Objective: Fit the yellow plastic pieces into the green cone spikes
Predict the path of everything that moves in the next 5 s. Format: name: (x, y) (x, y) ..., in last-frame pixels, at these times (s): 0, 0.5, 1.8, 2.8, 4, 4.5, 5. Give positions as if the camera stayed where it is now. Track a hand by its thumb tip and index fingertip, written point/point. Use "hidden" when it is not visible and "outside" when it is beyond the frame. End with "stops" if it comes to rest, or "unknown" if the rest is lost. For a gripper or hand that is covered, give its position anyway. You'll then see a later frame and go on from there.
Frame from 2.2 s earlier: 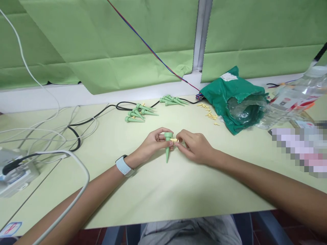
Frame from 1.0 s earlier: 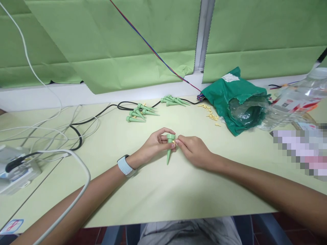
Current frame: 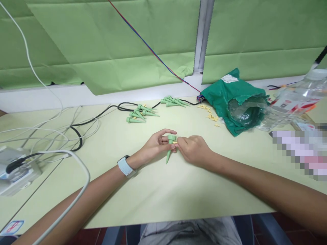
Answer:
green cone spike: (170, 146) (169, 146) (141, 125) (137, 125) (131, 122) stops
yellow plastic valve piece: (175, 142) (174, 142) (138, 121) (137, 120) (129, 118) stops
green cone spike: hidden hidden hidden hidden hidden (161, 119) (156, 136)
left hand: (177, 145)/(177, 134) (176, 144)/(177, 133) (142, 123)/(136, 123) (134, 127)/(134, 122) (148, 132)/(152, 127) (153, 126)/(153, 119) (156, 126)/(159, 125)
right hand: (177, 145)/(182, 147) (177, 145)/(181, 147) (181, 141)/(179, 141) (180, 142)/(178, 145) (184, 106)/(184, 105) (172, 125)/(171, 126) (196, 113)/(197, 113)

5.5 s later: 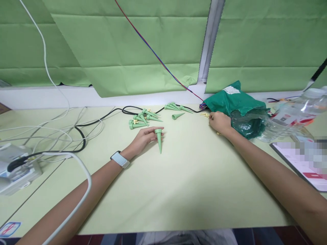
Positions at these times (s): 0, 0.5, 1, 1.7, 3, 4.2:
green cone spike: (159, 139) (163, 139) (170, 148) (169, 150) (169, 152) (171, 155)
yellow T-shaped plastic piece: hidden (187, 132) (176, 144) (174, 145) (175, 147) (175, 151)
left hand: (159, 134)/(164, 128) (161, 135)/(165, 128) (169, 145)/(174, 138) (170, 146)/(173, 142) (170, 148)/(171, 144) (171, 152)/(173, 146)
right hand: (212, 119)/(210, 120) (189, 131)/(187, 128) (176, 147)/(179, 143) (175, 146)/(178, 144) (175, 150)/(174, 150) (175, 153)/(177, 152)

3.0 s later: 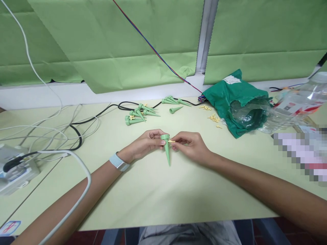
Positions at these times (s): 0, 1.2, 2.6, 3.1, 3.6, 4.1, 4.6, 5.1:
left hand: (167, 143)/(168, 139) (168, 147)/(170, 141) (169, 142)/(172, 134) (171, 144)/(174, 136) (172, 144)/(175, 137) (176, 146)/(178, 137) (175, 145)/(178, 138) (175, 148)/(178, 140)
right hand: (172, 145)/(171, 145) (172, 148)/(174, 147) (217, 126)/(217, 126) (185, 135)/(184, 135) (181, 142)/(178, 140) (182, 142)/(180, 143) (182, 145)/(180, 146) (183, 141)/(185, 150)

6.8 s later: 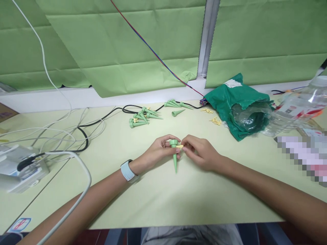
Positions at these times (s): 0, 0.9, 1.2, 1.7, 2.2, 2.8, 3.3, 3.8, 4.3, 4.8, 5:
green cone spike: (174, 153) (174, 153) (174, 153) (174, 154) (174, 152) (173, 152) (174, 149) (174, 142) (131, 117) (136, 118) (136, 118)
yellow T-shaped plastic piece: (178, 146) (177, 147) (178, 146) (178, 147) (177, 146) (177, 146) (177, 145) (177, 137) (129, 113) (135, 114) (136, 115)
small yellow plastic screw: (182, 146) (180, 146) (180, 146) (181, 147) (180, 145) (180, 146) (179, 144) (179, 136) hidden hidden hidden
left hand: (182, 150)/(183, 143) (182, 150)/(183, 141) (181, 150)/(183, 139) (181, 151)/(184, 140) (180, 148)/(181, 136) (181, 149)/(182, 135) (181, 148)/(180, 131) (174, 138)/(173, 131) (131, 116)/(123, 115) (135, 117)/(131, 118) (136, 117)/(132, 118)
right hand: (184, 147)/(183, 150) (181, 150)/(184, 153) (182, 147)/(185, 153) (183, 150)/(186, 154) (181, 147)/(185, 153) (181, 148)/(184, 152) (181, 143)/(187, 152) (183, 139)/(184, 145) (182, 142)/(182, 146) stops

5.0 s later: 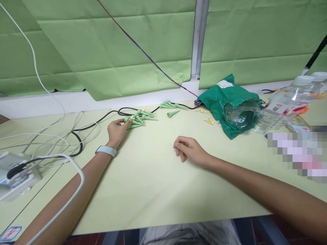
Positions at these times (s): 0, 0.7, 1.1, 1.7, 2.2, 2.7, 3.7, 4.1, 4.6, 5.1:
green cone spike: (172, 114) (172, 114) (172, 114) (172, 114) (171, 119) (165, 131) (158, 135) stops
left hand: (131, 120)/(127, 121) (131, 122)/(129, 119) (130, 121)/(128, 119) (128, 122)/(124, 117) (135, 126)/(136, 121) (159, 136)/(160, 128) (156, 132)/(160, 125) (156, 133)/(158, 124) (157, 134)/(159, 125) (157, 135)/(158, 127)
right hand: (176, 145)/(176, 149) (176, 146)/(175, 150) (175, 147)/(175, 151) (176, 128)/(173, 121) (175, 121)/(172, 118) (170, 133)/(168, 131) (183, 121)/(179, 119) (206, 112)/(207, 110) (206, 113)/(207, 109) (197, 110)/(195, 109)

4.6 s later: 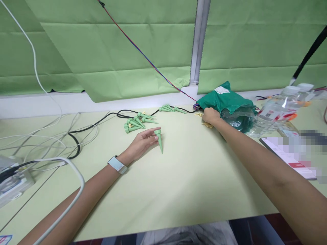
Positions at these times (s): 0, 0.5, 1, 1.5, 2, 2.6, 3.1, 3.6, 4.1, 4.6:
green cone spike: (159, 140) (159, 139) (161, 142) (160, 144) (161, 147) (162, 149) stops
yellow T-shaped plastic piece: hidden (196, 113) (165, 139) (166, 140) (165, 142) (167, 146) (168, 146) (167, 143) (168, 146) (168, 147)
left hand: (158, 137)/(160, 128) (158, 138)/(159, 130) (161, 140)/(162, 133) (161, 142)/(160, 139) (163, 144)/(161, 140) (164, 146)/(161, 143) (165, 147)/(162, 143) (165, 144)/(161, 141) (166, 147)/(162, 142) (166, 147)/(162, 143)
right hand: (204, 117)/(205, 113) (196, 114)/(194, 112) (167, 141)/(166, 139) (167, 142)/(166, 141) (167, 144)/(166, 144) (168, 147)/(167, 149) (166, 147)/(168, 149) (169, 142)/(172, 149) (168, 143)/(171, 150) (169, 145)/(173, 151)

